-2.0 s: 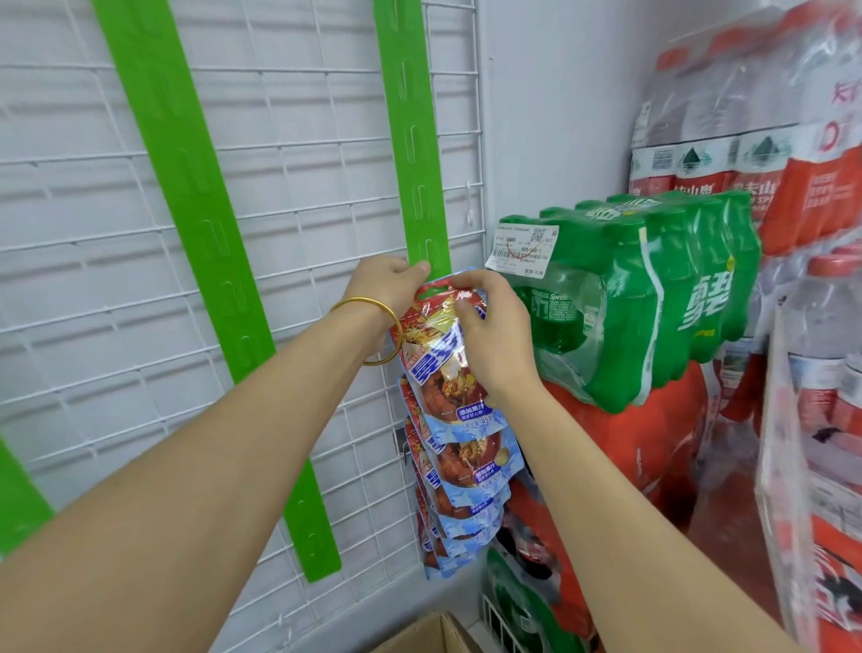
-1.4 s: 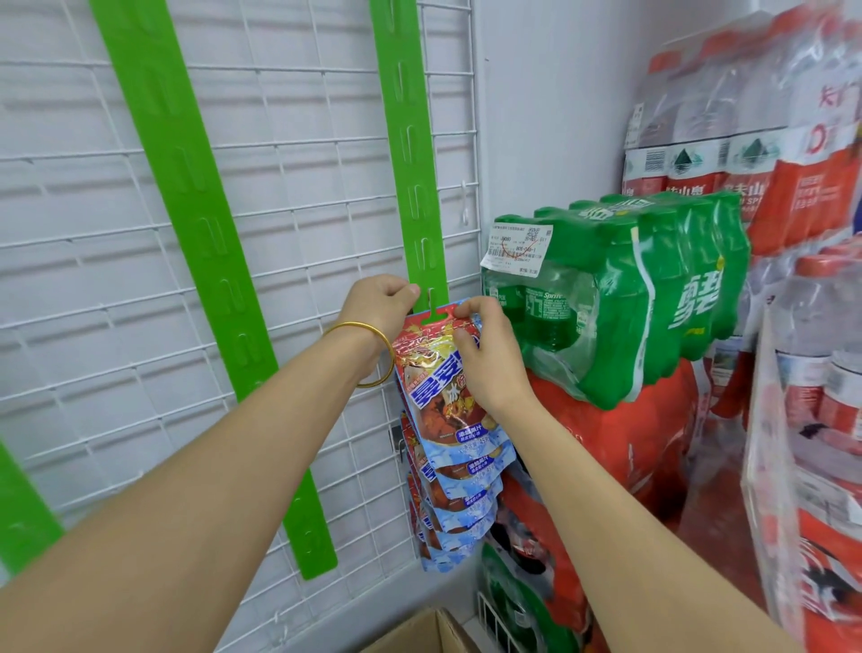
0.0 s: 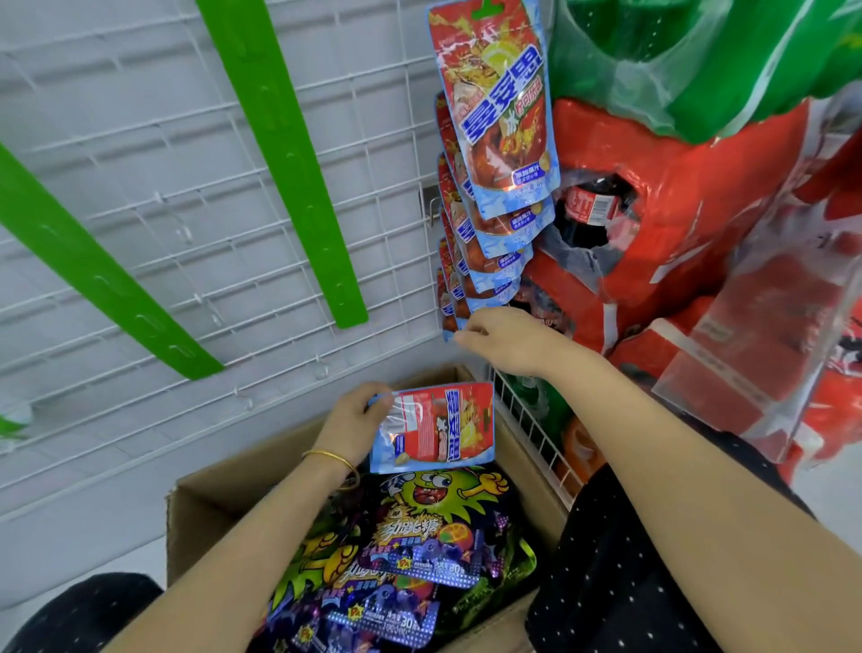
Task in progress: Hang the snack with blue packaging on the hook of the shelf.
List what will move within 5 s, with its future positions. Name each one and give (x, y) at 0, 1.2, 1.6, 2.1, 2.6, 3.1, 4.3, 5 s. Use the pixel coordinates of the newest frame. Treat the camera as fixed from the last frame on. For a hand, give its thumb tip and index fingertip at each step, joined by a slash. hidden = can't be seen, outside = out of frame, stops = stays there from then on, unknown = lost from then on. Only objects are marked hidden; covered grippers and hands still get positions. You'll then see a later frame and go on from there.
blue and red snack pouch: (434, 427) (484, 218) outside outside (496, 30) (511, 26) stops
blue and red snack pouch: hidden hidden hidden hidden hidden hidden (404, 364) (413, 236)
left hand: (388, 398)/(399, 402) (445, 189)/(460, 187) outside outside outside (386, 422)/(389, 410) (374, 305)/(376, 297) (384, 134)/(416, 67)
right hand: (453, 332)/(475, 350) (513, 153)/(515, 154) outside outside outside (424, 328)/(412, 318) (416, 379)/(420, 372) (462, 66)/(479, 24)

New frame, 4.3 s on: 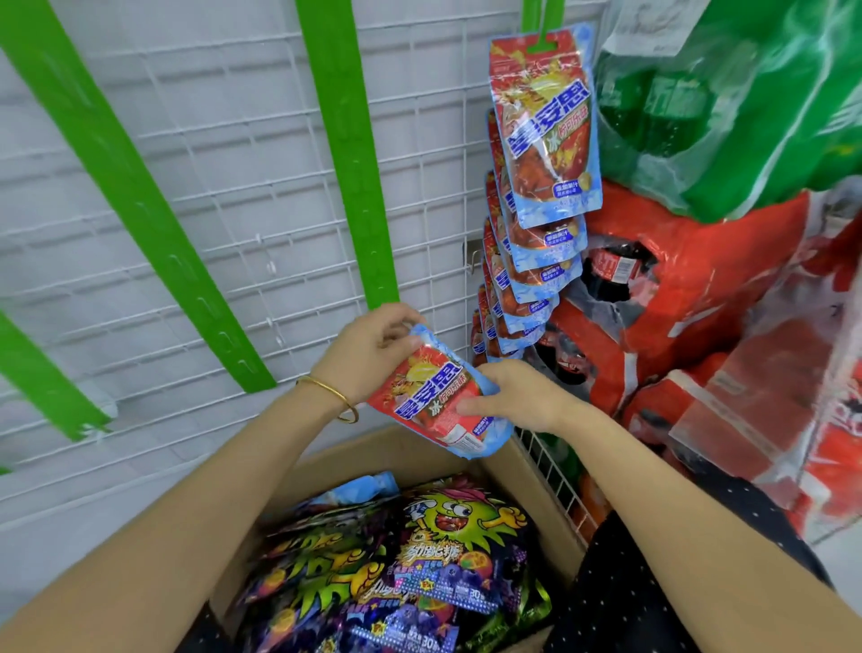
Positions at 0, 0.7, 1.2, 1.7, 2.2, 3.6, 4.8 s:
blue and red snack pouch: (438, 394) (468, 266) (568, 88) (553, 52) (544, 100) (553, 114) (553, 114)
blue and red snack pouch: (350, 493) (350, 493) hidden hidden hidden (364, 491) (430, 360)
left hand: (424, 338)/(428, 332) (456, 207)/(485, 160) outside outside outside (345, 489)/(343, 476) (394, 337)/(398, 330)
right hand: (454, 407)/(456, 401) (528, 172)/(536, 135) outside outside outside (391, 430)/(398, 414) (432, 341)/(431, 312)

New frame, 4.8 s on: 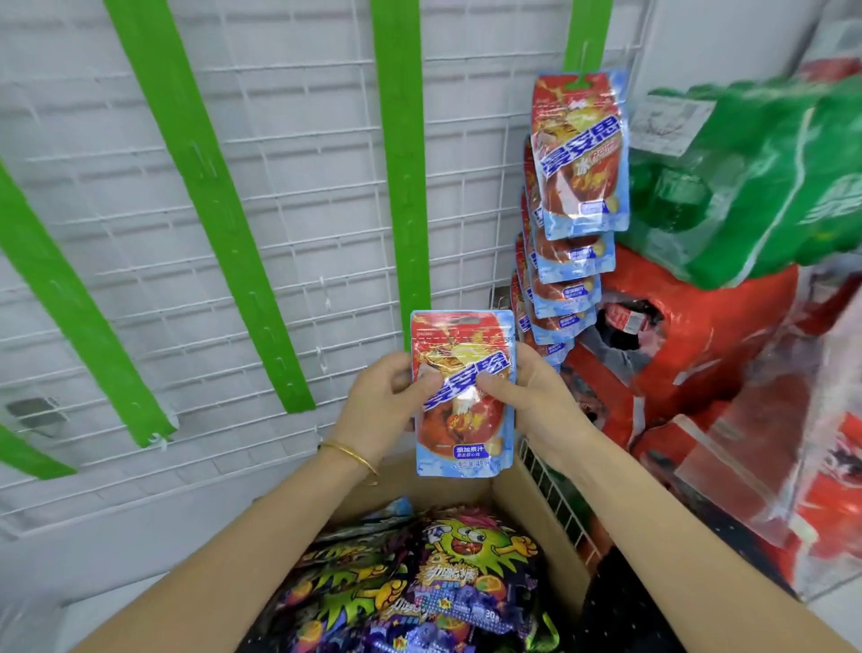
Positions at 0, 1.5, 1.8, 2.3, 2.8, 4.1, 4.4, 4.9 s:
blue and red snack pouch: (462, 393) (593, 94) (588, 116) (603, 131) stops
blue and red snack pouch: hidden hidden hidden hidden hidden (389, 470) (411, 432) (517, 278)
left hand: (438, 373)/(443, 368) outside outside (485, 106)/(495, 57) (297, 459)/(306, 440) (329, 464)/(322, 467) (374, 430)/(376, 416) (521, 215)/(515, 204)
right hand: (470, 378)/(469, 352) (613, 40)/outside (602, 62)/(599, 11) (602, 111)/(600, 54) (372, 481)/(367, 477) (440, 451)/(449, 448) (468, 433)/(477, 421) (526, 219)/(541, 244)

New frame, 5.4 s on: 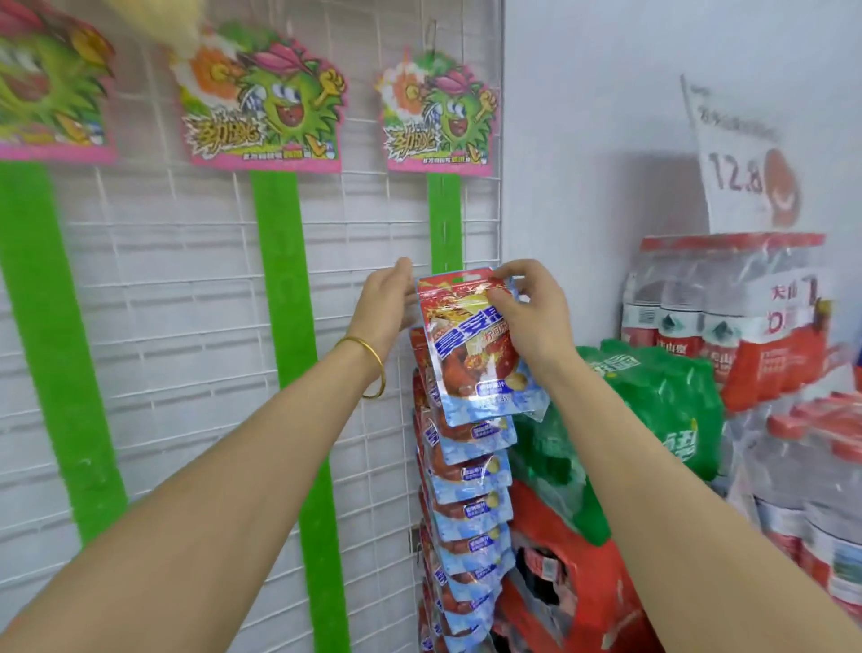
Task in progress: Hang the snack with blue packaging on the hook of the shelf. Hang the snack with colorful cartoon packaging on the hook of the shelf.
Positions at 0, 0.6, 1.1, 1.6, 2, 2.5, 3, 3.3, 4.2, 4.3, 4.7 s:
blue and red snack pouch: (475, 347) (453, 328) (456, 323) (460, 338) (458, 353) (481, 423) stops
left hand: (411, 254)/(422, 278) (398, 259)/(435, 275) (401, 256)/(437, 272) (403, 256)/(438, 279) (399, 264)/(429, 282) (309, 544)/(326, 532) outside outside outside outside outside
right hand: (491, 290)/(493, 273) (468, 277)/(467, 267) (470, 270)/(470, 262) (471, 285)/(469, 278) (472, 298)/(473, 292) (395, 545)/(384, 527) outside outside outside outside (343, 652)/(338, 625)

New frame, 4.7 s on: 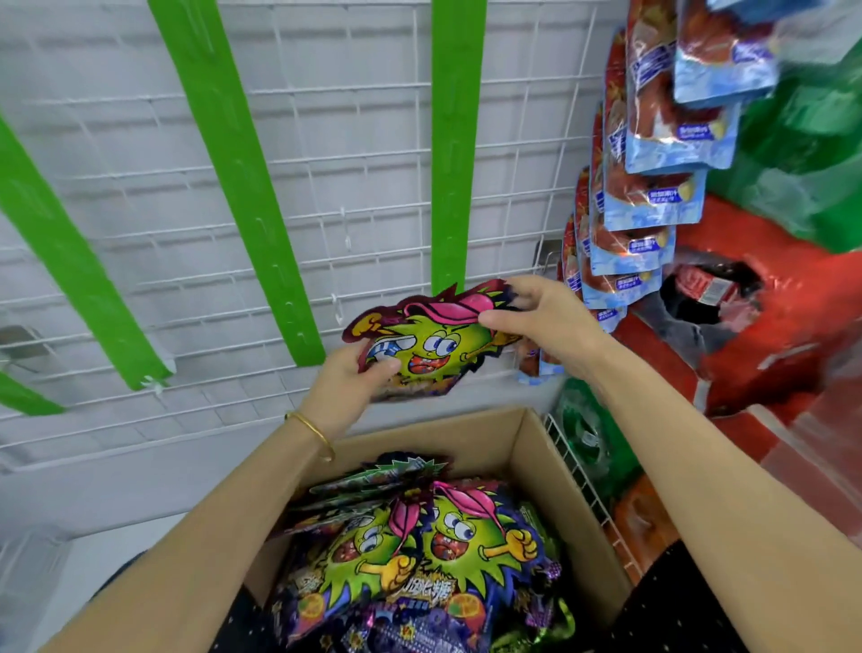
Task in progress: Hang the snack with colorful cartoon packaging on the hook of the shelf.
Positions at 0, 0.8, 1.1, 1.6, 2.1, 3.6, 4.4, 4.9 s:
green cartoon monster candy bag: (431, 347) (452, 369) (456, 363) (459, 371) (456, 362) (443, 401) stops
green cartoon monster candy bag: (455, 563) (455, 563) (455, 563) (455, 563) (455, 563) (455, 563) (473, 460) (463, 392)
left hand: (399, 360)/(406, 350) (453, 296)/(441, 286) (457, 295)/(445, 319) (456, 294)/(454, 315) (454, 294)/(459, 311) (377, 449)/(382, 452) (384, 445)/(378, 409) (417, 387)/(418, 370)
right hand: (477, 319)/(473, 297) (473, 329)/(473, 327) (470, 315)/(476, 322) (468, 325)/(486, 344) (467, 313)/(477, 327) (459, 439)/(464, 430) (496, 422)/(479, 368) (496, 370)/(491, 354)

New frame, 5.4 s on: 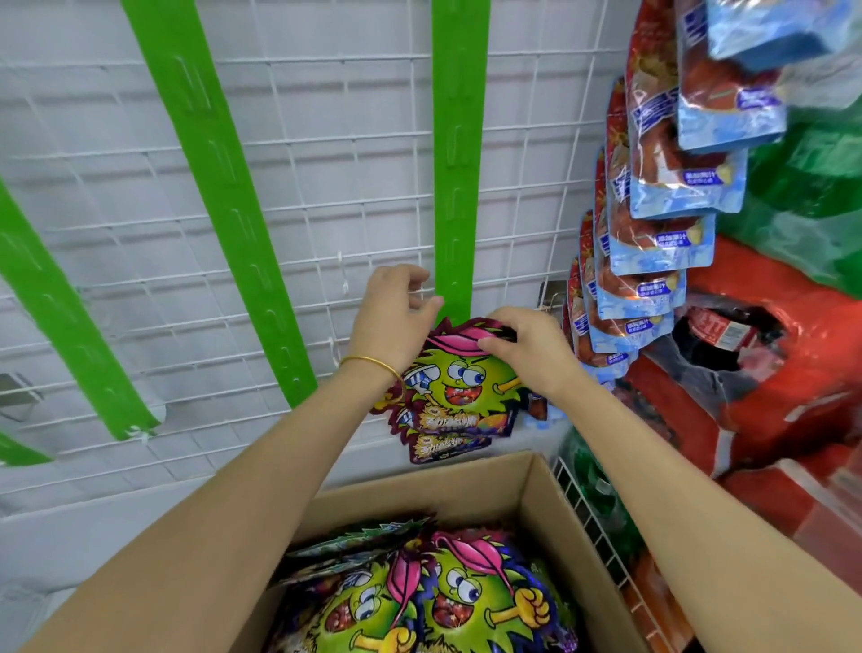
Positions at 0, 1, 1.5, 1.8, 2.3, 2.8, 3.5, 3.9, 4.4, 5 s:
green cartoon monster candy bag: (462, 380) (464, 389) (459, 393) (459, 391) (456, 391) (438, 427) stops
green cartoon monster candy bag: (467, 603) (467, 603) (467, 603) (467, 603) (467, 603) (463, 625) (508, 553) (481, 393) (475, 360) (468, 375)
left hand: (437, 294)/(427, 274) (453, 300)/(444, 304) (448, 302)/(441, 313) (444, 306)/(437, 330) (440, 330)/(447, 330) (364, 468)/(372, 433) (373, 480)/(381, 454) (445, 287)/(436, 257) (466, 266)/(444, 299) (459, 279)/(441, 309)
right hand: (477, 337)/(474, 328) (473, 319)/(483, 324) (470, 327)/(479, 329) (466, 321)/(478, 326) (468, 342)/(485, 336) (466, 548)/(495, 516) (511, 461)/(532, 456) (483, 335)/(491, 330) (493, 283)/(493, 289) (487, 301)/(496, 302)

